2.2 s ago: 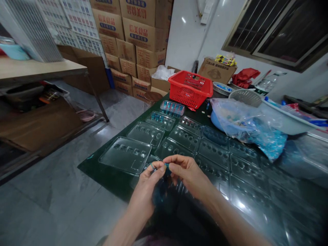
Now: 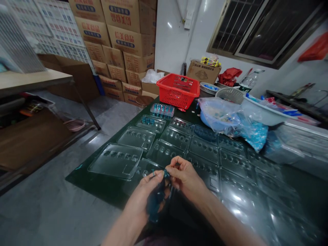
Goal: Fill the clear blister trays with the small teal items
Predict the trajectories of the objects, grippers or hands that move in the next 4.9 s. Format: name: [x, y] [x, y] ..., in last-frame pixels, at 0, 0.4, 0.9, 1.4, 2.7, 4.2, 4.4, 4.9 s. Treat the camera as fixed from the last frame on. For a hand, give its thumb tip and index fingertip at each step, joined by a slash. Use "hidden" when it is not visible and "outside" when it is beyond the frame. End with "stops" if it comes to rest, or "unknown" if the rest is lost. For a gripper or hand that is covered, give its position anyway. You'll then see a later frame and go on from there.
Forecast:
bunch of small teal items: [155, 200] [153, 196] [139, 184] hidden [152, 181] [153, 189] [154, 189] [154, 193]
small teal item: [167, 174] [166, 173] [158, 146] [156, 123] stops
small teal item: hidden hidden hidden hidden hidden [156, 165] [158, 169] [163, 174]
left hand: [162, 173]/[166, 177] [161, 172]/[166, 175] [147, 161]/[154, 162] unknown
right hand: [168, 168]/[172, 166] [171, 172]/[166, 164] [160, 145]/[160, 143] [156, 122]/[158, 122] [159, 161]/[157, 165] [162, 163]/[161, 168] [164, 167]/[162, 172] [169, 169]/[168, 174]

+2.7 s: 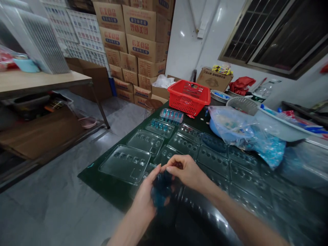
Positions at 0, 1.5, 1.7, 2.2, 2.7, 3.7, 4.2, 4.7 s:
bunch of small teal items: [161, 189] [162, 198] [162, 198] [162, 202] [165, 207] [156, 199] [152, 195] [132, 203]
small teal item: hidden [167, 171] [168, 175] [169, 180] [176, 183] [169, 128] [168, 129] [169, 131]
left hand: [162, 168]/[169, 173] [170, 176]/[168, 171] [165, 176]/[170, 177] [170, 178]/[169, 180] [173, 179]/[178, 188] unknown
right hand: [169, 169]/[167, 172] [171, 171]/[170, 176] [173, 176]/[171, 180] [178, 178]/[176, 183] [183, 183]/[180, 186] [169, 126]/[170, 126] [171, 123]/[170, 127] [182, 191]/[178, 183]

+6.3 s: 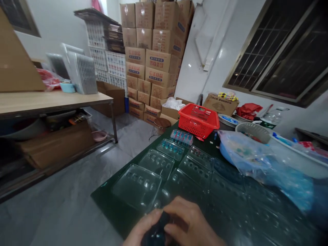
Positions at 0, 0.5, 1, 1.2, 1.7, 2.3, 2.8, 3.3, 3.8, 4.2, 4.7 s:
bunch of small teal items: [156, 234] [133, 223] [133, 221] [129, 220] [154, 227] [164, 241] outside [158, 237] [141, 224] [138, 220] [148, 222]
small teal item: hidden hidden hidden hidden hidden [169, 210] [168, 214] [166, 210] [159, 159] [154, 157] [156, 156]
left hand: [159, 209]/[161, 209] [138, 200]/[142, 208] [138, 199]/[143, 208] [133, 192]/[143, 199] [153, 195]/[162, 203] [168, 204]/[171, 214] [168, 212]/[170, 221] [163, 206]/[169, 213] [146, 193]/[153, 198] [144, 195]/[150, 200] [146, 192]/[158, 198]
right hand: [170, 228]/[165, 226] [152, 154]/[151, 151] [149, 156]/[149, 156] [150, 157]/[149, 150] [161, 211]/[155, 207] [175, 206]/[172, 211] [174, 213]/[174, 216] [175, 215]/[168, 213] [160, 160]/[160, 159] [156, 156]/[156, 156] [155, 192]/[155, 191]

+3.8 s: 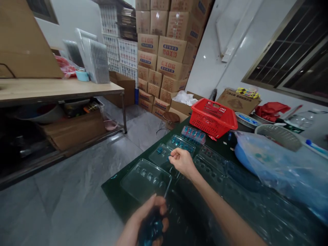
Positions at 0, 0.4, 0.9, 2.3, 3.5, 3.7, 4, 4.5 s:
bunch of small teal items: [151, 228] [149, 222] [159, 227] outside outside outside outside outside
small teal item: [170, 156] [163, 153] stops
small teal item: hidden hidden hidden [189, 225] [201, 227] [201, 229] [202, 233] [203, 241]
left hand: [157, 193]/[164, 199] [155, 195]/[161, 201] [157, 193]/[169, 201] [187, 222]/[186, 218] [203, 235]/[200, 221] [202, 237]/[201, 222] [201, 239]/[201, 225] [202, 242]/[201, 232]
right hand: [171, 158]/[171, 157] [166, 152]/[166, 152] [167, 195]/[167, 193] [197, 229]/[192, 235] [211, 235]/[209, 243] [212, 237]/outside [213, 240]/outside outside

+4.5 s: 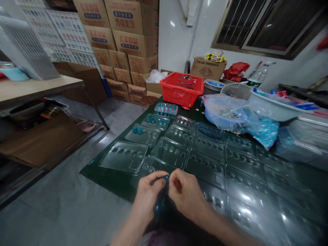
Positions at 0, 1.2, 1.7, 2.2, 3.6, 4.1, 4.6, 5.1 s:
bunch of small teal items: [160, 203] hidden hidden [158, 174] [121, 191] [117, 190] [118, 187] [127, 197]
small teal item: [167, 178] hidden hidden [165, 156] [142, 133] [138, 133] hidden hidden
small teal item: hidden hidden hidden hidden hidden hidden [125, 160] [131, 168]
right hand: [174, 183]/[173, 188] [293, 120]/[286, 118] outside [205, 113]/[200, 110] [142, 132]/[144, 132] [139, 132]/[142, 133] [125, 157]/[130, 159] [133, 168]/[137, 167]

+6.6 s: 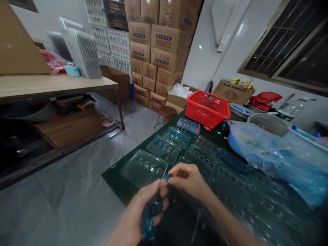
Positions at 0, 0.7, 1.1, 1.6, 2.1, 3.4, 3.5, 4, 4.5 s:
bunch of small teal items: [151, 215] [144, 193] [151, 203] [159, 218] [157, 223] [172, 214] [173, 218] [164, 203] [146, 205]
small teal item: [167, 178] [164, 146] stops
small teal item: hidden hidden hidden [167, 195] [166, 192] [179, 191] [180, 193] [174, 169] [169, 148]
left hand: [160, 182]/[166, 186] [145, 171]/[155, 169] [151, 176]/[159, 175] [166, 189]/[171, 190] [164, 192]/[169, 200] [181, 192]/[185, 198] [182, 192]/[185, 202] [171, 180]/[176, 188] [153, 180]/[159, 191]
right hand: [170, 176]/[170, 172] [164, 147]/[163, 146] [165, 174]/[159, 169] [172, 193]/[168, 191] [171, 195]/[168, 189] [188, 198]/[184, 188] [188, 198]/[182, 190] [176, 169]/[175, 166] [170, 147]/[171, 147]

